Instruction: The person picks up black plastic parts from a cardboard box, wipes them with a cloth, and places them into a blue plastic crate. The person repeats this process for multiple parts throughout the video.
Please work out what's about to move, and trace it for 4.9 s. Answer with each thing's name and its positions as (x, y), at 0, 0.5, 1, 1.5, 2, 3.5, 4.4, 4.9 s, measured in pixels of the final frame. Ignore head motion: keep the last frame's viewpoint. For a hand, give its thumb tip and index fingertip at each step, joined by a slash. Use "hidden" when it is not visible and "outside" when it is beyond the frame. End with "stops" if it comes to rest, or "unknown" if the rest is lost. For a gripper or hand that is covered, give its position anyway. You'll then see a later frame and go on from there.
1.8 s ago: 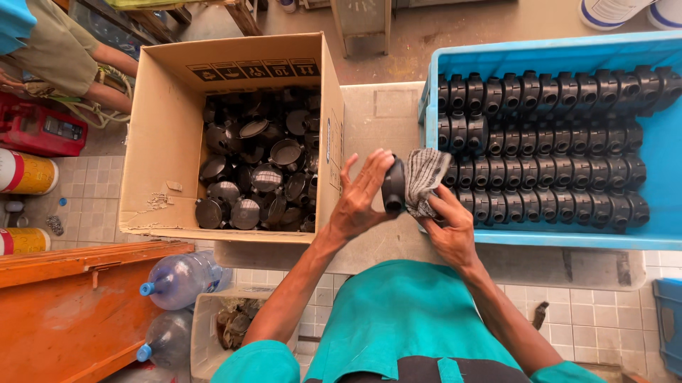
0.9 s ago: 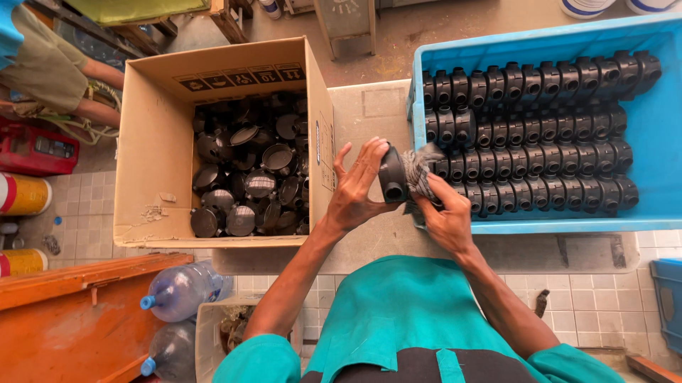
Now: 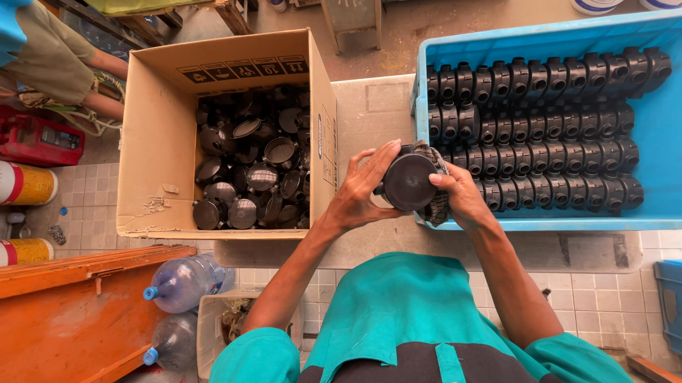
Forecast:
round black plastic part: (409, 181) (400, 169) (391, 178) (404, 169) (395, 183) (402, 184) (395, 158) (401, 164)
grey striped cloth: (435, 186) (433, 163) (410, 161) (423, 161) (417, 154) (431, 190) (421, 189) (430, 179)
left hand: (415, 212)/(399, 148) (406, 192)/(394, 139) (407, 195)/(395, 148) (405, 189)/(398, 143) (405, 200)/(398, 150) (399, 207)/(400, 151) (407, 190)/(383, 134) (415, 200)/(392, 135)
right hand: (429, 177)/(421, 165) (431, 168)/(431, 152) (408, 188)/(403, 173) (392, 190)/(416, 158) (414, 187)/(410, 172) (420, 177)/(425, 169) (406, 214)/(408, 196) (411, 194)/(430, 161)

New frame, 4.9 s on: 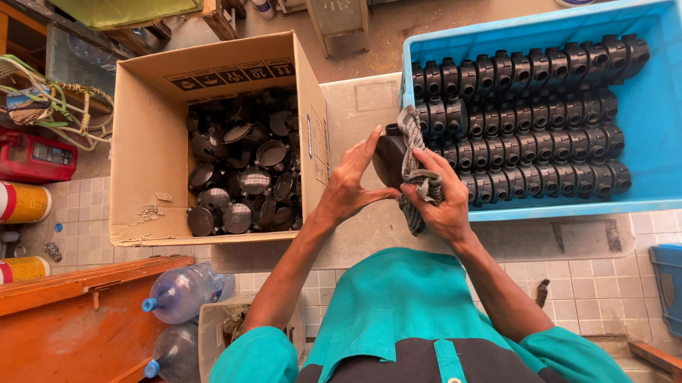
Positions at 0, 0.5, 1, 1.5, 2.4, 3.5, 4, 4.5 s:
round black plastic part: (390, 157) (389, 173) (395, 158) (390, 163) (395, 170) (396, 169) (389, 156) (403, 163)
grey striped cloth: (419, 170) (416, 183) (414, 186) (413, 178) (425, 190) (428, 176) (416, 176) (433, 187)
left hand: (405, 192)/(379, 129) (389, 193)/(401, 149) (407, 181)/(392, 137) (400, 189)/(389, 136) (398, 204)/(404, 153) (395, 195)/(404, 145) (404, 184)/(391, 133) (392, 188)/(395, 136)
right hand: (402, 187)/(418, 153) (405, 178)/(410, 151) (404, 187)/(426, 168) (410, 176)/(421, 151) (407, 176)/(413, 154) (430, 163)/(434, 170) (408, 190)/(417, 166) (410, 183)/(429, 153)

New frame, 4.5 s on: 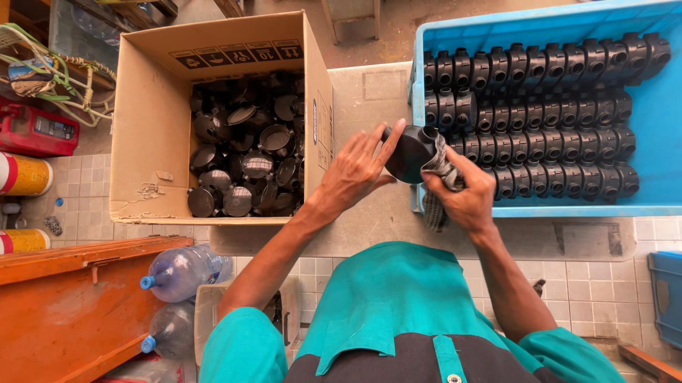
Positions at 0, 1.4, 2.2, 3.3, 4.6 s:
round black plastic part: (411, 153) (411, 152) (373, 132) (408, 159) (486, 112)
grey striped cloth: (440, 179) (440, 184) (438, 182) (445, 175) (459, 165)
left hand: (398, 179)/(406, 124) (397, 174)/(420, 136) (372, 155)/(365, 111) (403, 180)/(407, 142) (461, 134)/(470, 94)
right hand: (417, 174)/(438, 144) (427, 160)/(431, 140) (436, 175)/(433, 156) (416, 196)/(439, 151) (483, 135)/(492, 101)

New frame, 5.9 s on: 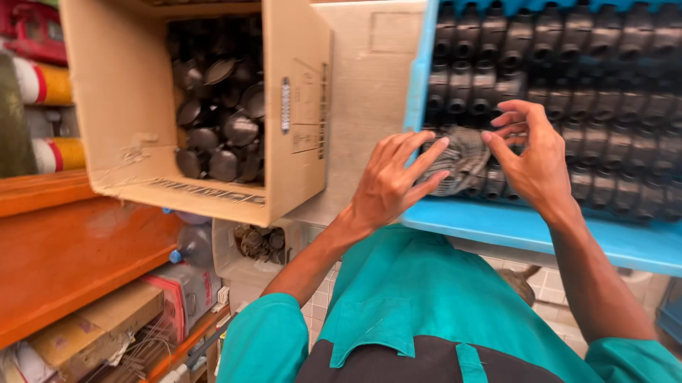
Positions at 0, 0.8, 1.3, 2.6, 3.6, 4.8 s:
grey striped cloth: (458, 162) hidden hidden (443, 140) (407, 157) (421, 174)
round black plastic part: hidden (202, 74) (191, 82) (397, 187) (371, 175) (359, 172)
left hand: (446, 172)/(443, 143) (213, 106)/(181, 59) (203, 104)/(178, 66) (399, 218)/(393, 163) (382, 194)/(364, 151) (380, 197)/(343, 144)
right hand: (487, 136)/(502, 109) (219, 106)/(191, 63) (208, 107)/(183, 55) (446, 156)/(454, 158) (401, 176)/(406, 150) (431, 180)/(432, 149)

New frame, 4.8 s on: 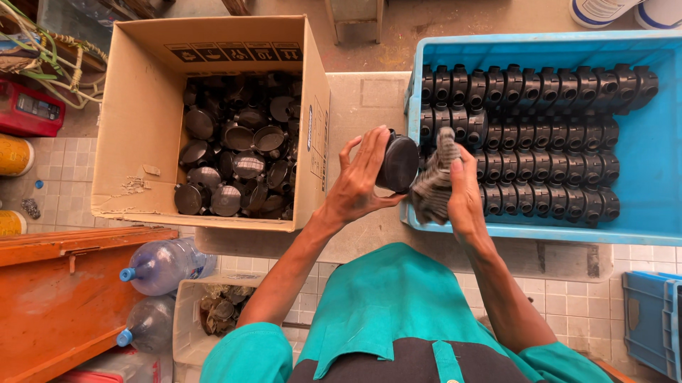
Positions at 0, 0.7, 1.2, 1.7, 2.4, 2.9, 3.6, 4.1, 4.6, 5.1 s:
grey striped cloth: (435, 179) (416, 149) (411, 167) (425, 178) (411, 149) (427, 176) (421, 174) (428, 167) (441, 175) (431, 184)
round black plastic part: (397, 163) (401, 171) (396, 161) (408, 163) (397, 157) (406, 170) (404, 154) (407, 152) (415, 168) (409, 145)
left hand: (410, 191)/(389, 134) (418, 194)/(402, 139) (408, 189)/(399, 132) (407, 185)/(397, 131) (418, 171)/(395, 124) (419, 197)/(425, 144) (424, 182)/(393, 127) (400, 167)/(416, 123) (413, 185)/(420, 148) (413, 173)/(390, 120)
right hand: (458, 164)/(451, 145) (416, 157)/(413, 144) (404, 176)/(414, 152) (399, 185)/(428, 155) (418, 170)/(420, 148) (408, 181)/(427, 152) (410, 184)/(429, 157) (425, 174)/(444, 147) (440, 157)/(445, 150) (431, 169)/(441, 147)

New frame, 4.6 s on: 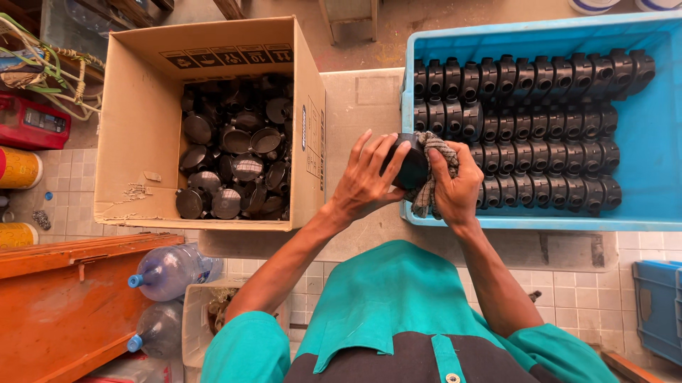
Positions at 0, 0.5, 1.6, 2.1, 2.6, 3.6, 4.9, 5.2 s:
grey striped cloth: (434, 168) (424, 177) (422, 166) (431, 172) (443, 183) (430, 187) (420, 171) (412, 195)
round black plastic part: (407, 162) (400, 139) (398, 149) (406, 154) (409, 166) (408, 167) (397, 164) (376, 140)
left hand: (406, 179)/(410, 142) (406, 167)/(379, 116) (402, 170)/(420, 142) (410, 170)/(425, 146) (397, 191)/(433, 157) (408, 181)/(420, 155) (402, 189)/(399, 135) (394, 171)/(358, 117)
right hand: (431, 150)/(437, 143) (423, 162)/(433, 140) (414, 163)/(428, 135) (432, 149)/(439, 149) (418, 164)/(428, 142) (444, 163)/(442, 170) (417, 163)/(423, 136) (406, 184)/(410, 163)

